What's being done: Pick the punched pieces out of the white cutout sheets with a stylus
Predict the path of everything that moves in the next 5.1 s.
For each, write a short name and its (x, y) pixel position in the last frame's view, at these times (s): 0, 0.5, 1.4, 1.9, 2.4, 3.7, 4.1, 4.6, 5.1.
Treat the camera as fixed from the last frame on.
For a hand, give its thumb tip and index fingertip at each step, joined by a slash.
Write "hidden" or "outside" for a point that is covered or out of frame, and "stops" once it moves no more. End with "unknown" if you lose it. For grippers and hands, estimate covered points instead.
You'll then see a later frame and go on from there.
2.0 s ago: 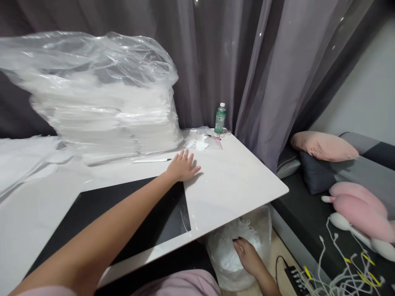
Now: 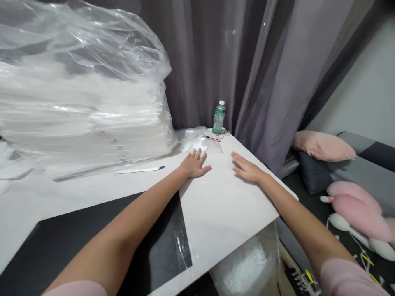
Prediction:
left hand: (212, 168)/(206, 155) (225, 216)/(229, 186) (266, 252)/(260, 208) (230, 223)/(222, 195) outside/(262, 243) (263, 212)/(254, 184) (248, 229)/(255, 226) (271, 254)/(275, 232) (206, 158)/(206, 154)
right hand: (230, 173)/(229, 158) (231, 207)/(223, 182) (237, 183)/(235, 167) (273, 204)/(262, 189) (257, 240)/(248, 215) (247, 165)/(243, 158) (227, 188)/(224, 169) (236, 165)/(235, 157) (236, 172)/(234, 166)

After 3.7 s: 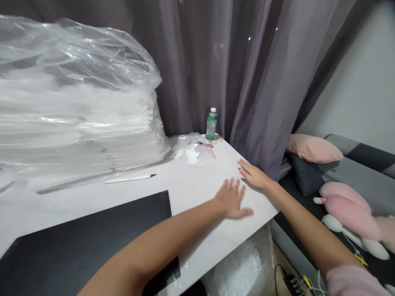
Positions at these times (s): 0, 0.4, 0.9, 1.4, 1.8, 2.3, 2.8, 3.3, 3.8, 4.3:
left hand: (253, 216)/(245, 189) (238, 234)/(245, 231) (261, 258)/(265, 236) (198, 164)/(198, 160) (210, 171)/(209, 169) (260, 262)/(247, 249) (228, 190)/(225, 186) (254, 247)/(260, 219) (263, 222)/(248, 195) (263, 281)/(259, 263)
right hand: (238, 170)/(235, 163) (219, 193)/(216, 174) (227, 170)/(227, 162) (227, 177)/(226, 171) (220, 175)/(223, 163) (224, 160)/(227, 154) (239, 216)/(232, 198) (241, 196)/(237, 182) (265, 202)/(256, 191) (277, 238)/(263, 223)

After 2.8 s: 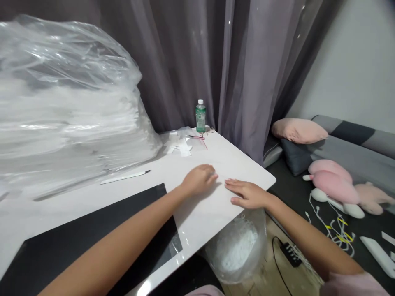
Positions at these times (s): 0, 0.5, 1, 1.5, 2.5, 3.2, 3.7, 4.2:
white stylus: (126, 177) (126, 177) (126, 177) (126, 177) (126, 177) (126, 177) (123, 200) outside
left hand: (219, 177)/(216, 174) (243, 220)/(249, 198) (251, 199)/(238, 179) (252, 245)/(249, 232) outside outside outside outside
right hand: (230, 198)/(224, 184) (232, 181)/(228, 170) (252, 183)/(245, 174) (263, 211)/(252, 201) (253, 253)/(241, 236) (57, 250)/(64, 238) (129, 201)/(127, 205) outside

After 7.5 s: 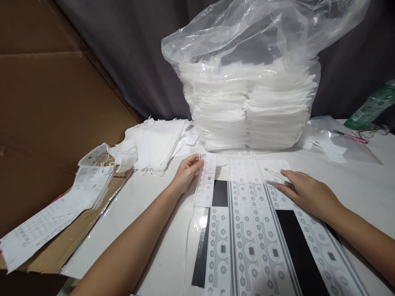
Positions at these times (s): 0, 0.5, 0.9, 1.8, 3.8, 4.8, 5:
white stylus: (279, 175) (282, 176) (280, 175) (278, 175) (282, 179) (296, 186) (305, 178)
wide white cutout sheet: (254, 226) (258, 236) stops
small white punched strip: (206, 179) (207, 179) (201, 171) (188, 155) stops
narrow white cutout sheet: (94, 178) (94, 178) (94, 178) (94, 178) (50, 177) (246, 210) (244, 189)
left hand: (206, 161)/(207, 158) (205, 161)/(206, 161) (197, 165)/(195, 157) (173, 136)/(175, 136) (63, 146)/(72, 147) (228, 208)/(222, 214) (219, 180)/(218, 181)
right hand: (277, 185)/(282, 178) (278, 185)/(287, 182) (278, 186)/(287, 185) (277, 184)/(284, 185) (283, 187)/(285, 186) (286, 205)/(310, 205) (299, 186)/(328, 191)

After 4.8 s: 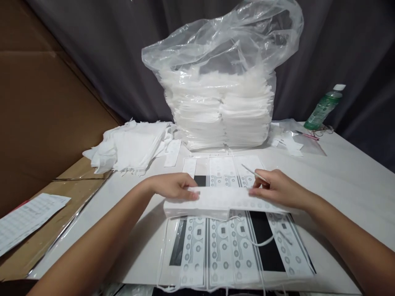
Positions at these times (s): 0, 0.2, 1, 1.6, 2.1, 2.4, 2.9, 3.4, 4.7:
white stylus: (256, 175) (263, 168) (305, 153) (306, 157) (250, 188) (247, 176) (250, 175) (254, 176) (247, 227)
narrow white cutout sheet: (219, 200) (218, 182) (216, 160) (203, 162) (145, 210) (111, 238) (117, 247) stops
left hand: (201, 197)/(197, 204) (195, 175)/(195, 176) (170, 153)/(169, 151) (156, 148)/(155, 149) unknown
right hand: (249, 191)/(266, 188) (259, 175)/(279, 177) (288, 149)/(292, 156) (279, 156)/(296, 165) (246, 193)/(241, 190) (246, 188)/(249, 175) (248, 182)/(257, 172) (251, 182)/(260, 172) (230, 246)/(230, 238)

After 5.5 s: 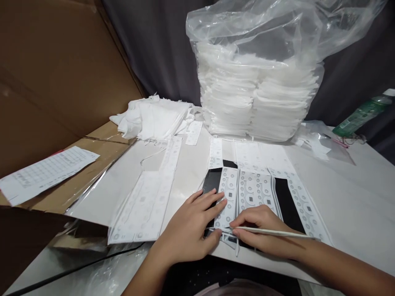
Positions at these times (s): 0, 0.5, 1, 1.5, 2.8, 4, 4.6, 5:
white stylus: (272, 233) (272, 239) (251, 270) (271, 257) (264, 291) (308, 249) (338, 262) (335, 252)
left hand: (218, 230)/(230, 201) (220, 230)/(230, 200) (219, 222)/(230, 199) (217, 220)/(230, 199) (220, 221)/(231, 199) (238, 241)/(254, 227) (242, 238)/(253, 230) (262, 246)/(274, 231)
right hand: (235, 232)/(231, 235) (233, 232)/(229, 236) (229, 235)/(232, 252) (240, 225)/(235, 229) (232, 236)/(231, 249) (260, 228)/(267, 236) (281, 222)/(285, 232) (281, 232)/(290, 240)

